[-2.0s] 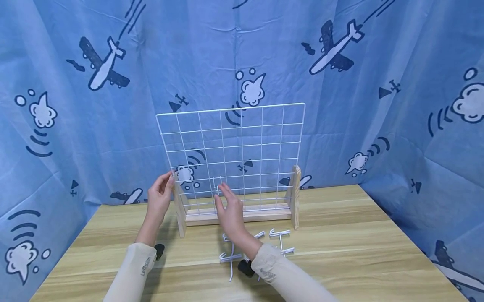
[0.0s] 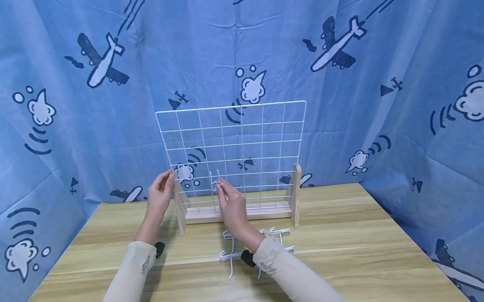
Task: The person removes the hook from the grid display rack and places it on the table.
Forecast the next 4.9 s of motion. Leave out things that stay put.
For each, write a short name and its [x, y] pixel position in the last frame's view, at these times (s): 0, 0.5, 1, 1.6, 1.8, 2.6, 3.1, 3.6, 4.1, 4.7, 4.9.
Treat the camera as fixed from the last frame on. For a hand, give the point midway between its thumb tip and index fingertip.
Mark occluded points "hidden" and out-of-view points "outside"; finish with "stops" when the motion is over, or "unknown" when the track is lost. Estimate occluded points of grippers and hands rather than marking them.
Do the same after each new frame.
white metal display hook: [215, 182] [214, 183] [213, 187] [206, 205] [201, 213] [202, 242] [200, 251] [201, 253] [200, 255] [199, 258] [198, 259]
right hand: [224, 184] [225, 185] [225, 190] [217, 209] [214, 217] [216, 245] [215, 254] [215, 258] [214, 263] [214, 269] [214, 272]

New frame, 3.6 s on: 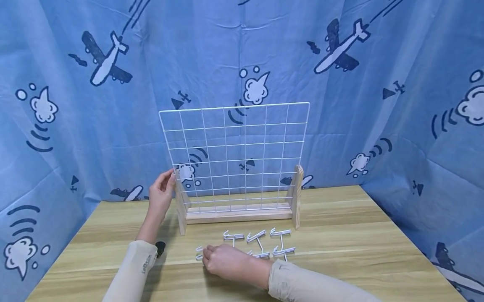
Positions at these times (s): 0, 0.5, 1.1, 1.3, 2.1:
right hand: [217, 258] [215, 263] [215, 269] stops

